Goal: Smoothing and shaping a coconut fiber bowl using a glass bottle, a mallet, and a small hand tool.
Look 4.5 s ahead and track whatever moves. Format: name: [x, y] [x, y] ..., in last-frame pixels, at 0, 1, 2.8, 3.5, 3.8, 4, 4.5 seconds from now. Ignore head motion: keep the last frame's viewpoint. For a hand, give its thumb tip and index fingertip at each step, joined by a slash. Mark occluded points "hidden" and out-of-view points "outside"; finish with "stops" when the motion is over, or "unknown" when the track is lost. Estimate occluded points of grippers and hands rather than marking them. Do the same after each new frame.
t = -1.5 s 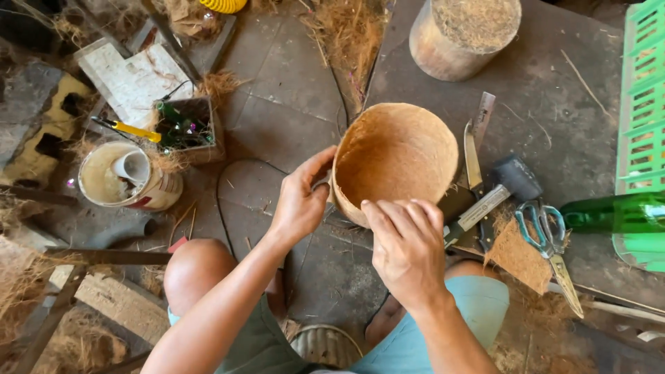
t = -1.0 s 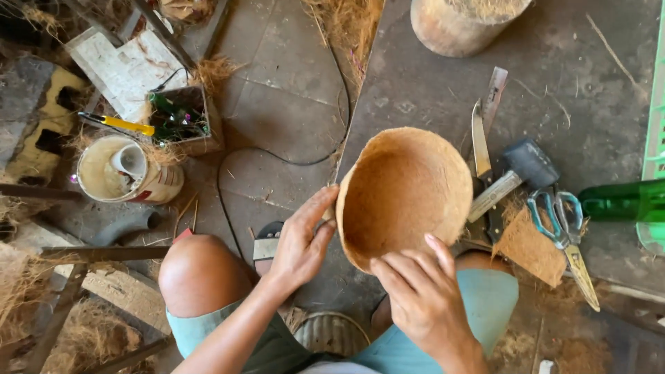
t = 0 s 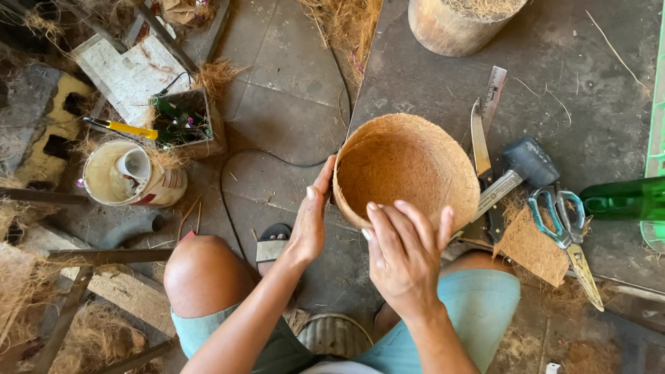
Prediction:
coconut fiber bowl: [405, 179] [395, 171] [362, 185] [389, 183] [389, 187] [388, 189] [396, 181]
rubber mallet: [505, 185] [505, 185] [470, 165] [401, 124] [390, 129] [388, 131] [434, 119]
left hand: [314, 189]/[331, 158] [318, 204]/[324, 159] [253, 187]/[319, 159] [308, 186]/[328, 151] stops
right hand: [369, 223]/[371, 209] [394, 236]/[390, 224] [522, 199]/[501, 135] [378, 138]/[383, 103] [369, 144]/[363, 124] [364, 147]/[356, 130] [407, 130]/[397, 113]

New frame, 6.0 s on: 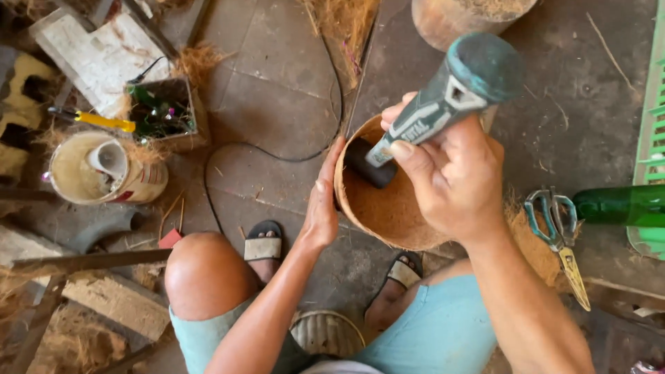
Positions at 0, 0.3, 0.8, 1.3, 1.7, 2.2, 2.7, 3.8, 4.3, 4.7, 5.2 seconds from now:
coconut fiber bowl: [395, 192] [393, 193] [396, 174] [392, 172] [400, 173] [400, 173] [400, 176] [401, 177] [399, 171] [401, 185] [402, 171]
rubber mallet: [421, 123] [413, 138] [439, 150] [410, 162] [465, 136] [437, 160] [476, 137] [488, 167] [408, 189] [437, 116] [478, 123]
right hand: [397, 142]/[409, 105] [394, 159]/[388, 135] [419, 168]/[410, 144] [391, 180]/[379, 155] [445, 146]/[453, 117] [406, 178]/[410, 136] [449, 154]/[469, 115] [452, 177]/[450, 151] [382, 199]/[369, 174] [410, 141]/[427, 105] [460, 136]/[485, 107]

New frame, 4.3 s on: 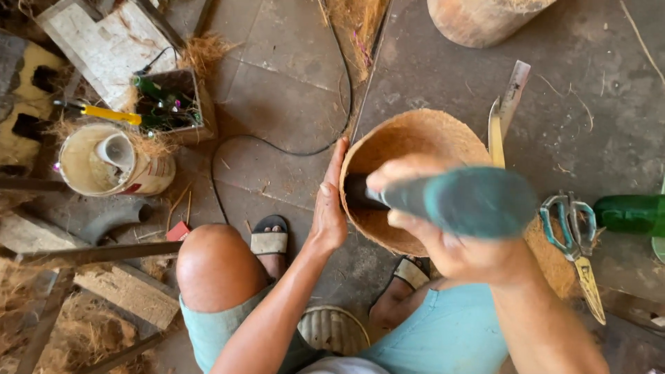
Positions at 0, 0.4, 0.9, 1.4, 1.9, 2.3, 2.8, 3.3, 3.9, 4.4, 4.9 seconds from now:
coconut fiber bowl: [410, 171] [412, 186] [414, 171] [420, 185] [410, 193] [405, 189] [416, 186] [420, 189] [397, 176] [253, 145] [347, 211]
rubber mallet: [421, 195] [455, 119] [500, 126] [588, 166] [471, 127] [446, 125] [523, 168] [628, 196] hidden hidden [581, 136]
left hand: [330, 183]/[343, 142] [335, 180]/[347, 140] [336, 176]/[345, 136] [330, 207]/[338, 142] [334, 188]/[347, 134] [334, 178]/[350, 128] [332, 207]/[335, 139] [388, 226]/[373, 242] [362, 225]/[349, 220] [168, 174]/[207, 146] [246, 193]/[282, 172]
right hand: [392, 205]/[379, 179] [424, 145]/[444, 106] [479, 140]/[508, 109] [664, 193]/outside [446, 128]/[481, 92] [413, 142]/[437, 108] [562, 155]/[601, 134] outside unknown

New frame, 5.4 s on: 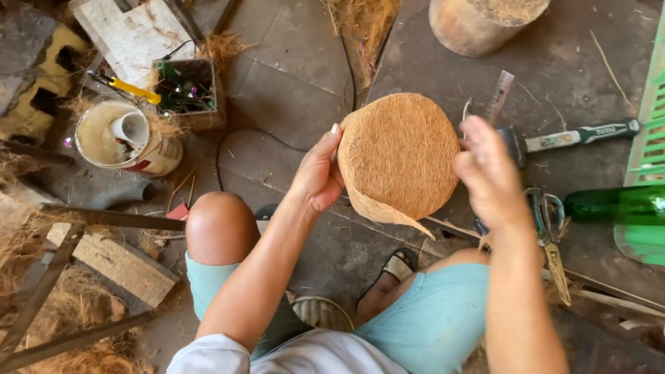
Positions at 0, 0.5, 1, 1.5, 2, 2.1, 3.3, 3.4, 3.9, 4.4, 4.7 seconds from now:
coconut fiber bowl: [399, 158] [454, 138] [453, 133] [463, 136] [456, 139] [462, 144] [416, 143] [419, 140] [423, 136] [418, 137] [416, 135]
flat metal ruler: [498, 100] [498, 100] [498, 100] [498, 100] [498, 100] [498, 100] [498, 100] [498, 100] [505, 88] [455, 80] [522, 28]
left hand: [339, 128]/[348, 128] [383, 158]/[387, 97] [409, 152]/[390, 94] [401, 115]/[388, 132] [415, 118]/[409, 103] [424, 122]/[407, 91] [360, 68]/[418, 70] [368, 67]/[422, 75] [388, 91]/[410, 68] [388, 82]/[406, 83] [394, 77]/[413, 65]
right hand: [461, 156]/[479, 119] [491, 176]/[534, 161] [480, 143]/[492, 138] [413, 125]/[422, 107] [412, 97]/[422, 72] [419, 93]/[429, 69] [476, 199]/[485, 175] [480, 201]/[489, 173] [487, 112]/[510, 109] [464, 95]/[464, 89] [517, 57]/[531, 9]

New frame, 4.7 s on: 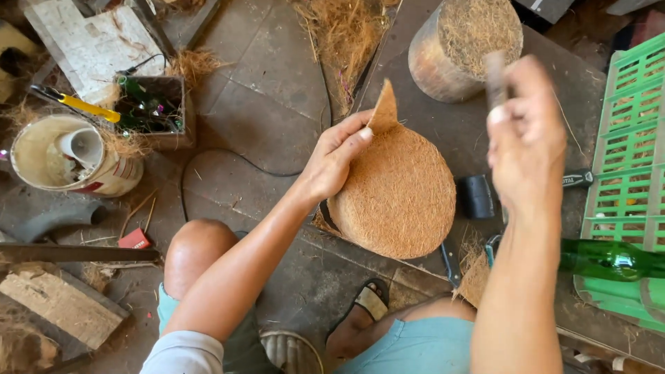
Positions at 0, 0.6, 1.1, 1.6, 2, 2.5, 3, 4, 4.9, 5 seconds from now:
coconut fiber bowl: [393, 189] [382, 192] [386, 194] [393, 188] [394, 189] [393, 192] [386, 183] [387, 192] [383, 205] [383, 208]
flat metal ruler: [497, 93] [399, 151] [398, 156] [388, 161] [384, 163] [414, 146] [439, 159] [424, 152] stops
left hand: [373, 131]/[392, 118] [384, 127]/[383, 149] [383, 130]/[383, 151] [379, 127]/[385, 148] [380, 125]/[385, 147] [375, 126]/[382, 144] [377, 111]/[379, 131] [356, 178]/[343, 141] [359, 156]/[367, 133] [364, 155]/[370, 134]
right hand: [492, 120]/[506, 76] [409, 173]/[406, 144] [410, 177]/[405, 148] [398, 183]/[393, 154] [397, 183]/[392, 154] [428, 174]/[421, 140] [450, 141]/[454, 133] [444, 185]/[442, 169] [419, 211]/[436, 188] [419, 214]/[436, 190]

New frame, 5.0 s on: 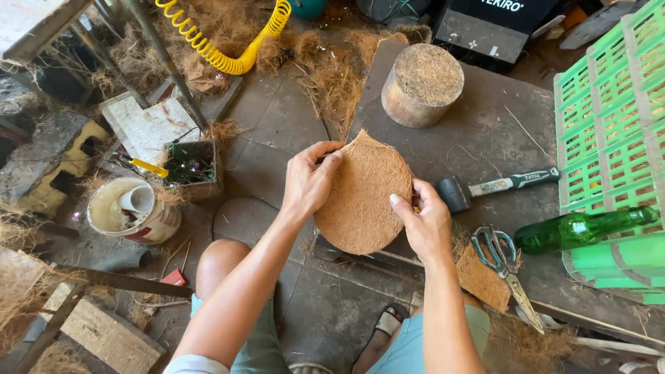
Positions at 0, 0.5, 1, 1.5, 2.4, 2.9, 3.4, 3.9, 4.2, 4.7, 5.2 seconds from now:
coconut fiber bowl: [363, 195] [360, 206] [357, 203] [358, 210] [356, 212] [360, 208] [351, 183] [356, 192] [332, 190] [295, 204] [294, 195]
left hand: [339, 155]/[344, 142] [338, 159]/[340, 162] [345, 157]/[354, 151] [353, 161]/[338, 176] [355, 161]/[335, 178] [354, 172]/[360, 167] [351, 207]/[366, 204] [337, 233]/[351, 191] [326, 209]/[320, 180] [303, 208]/[299, 191] [297, 206]/[293, 184]
right hand: [391, 198]/[404, 181] [388, 203]/[402, 184] [386, 202]/[395, 185] [378, 160]/[372, 158] [380, 172]/[378, 159] [383, 185]/[379, 156] [419, 184]/[415, 149] [399, 184]/[400, 156] [359, 179]/[377, 146] [423, 174]/[429, 154] [516, 219]/[517, 218]

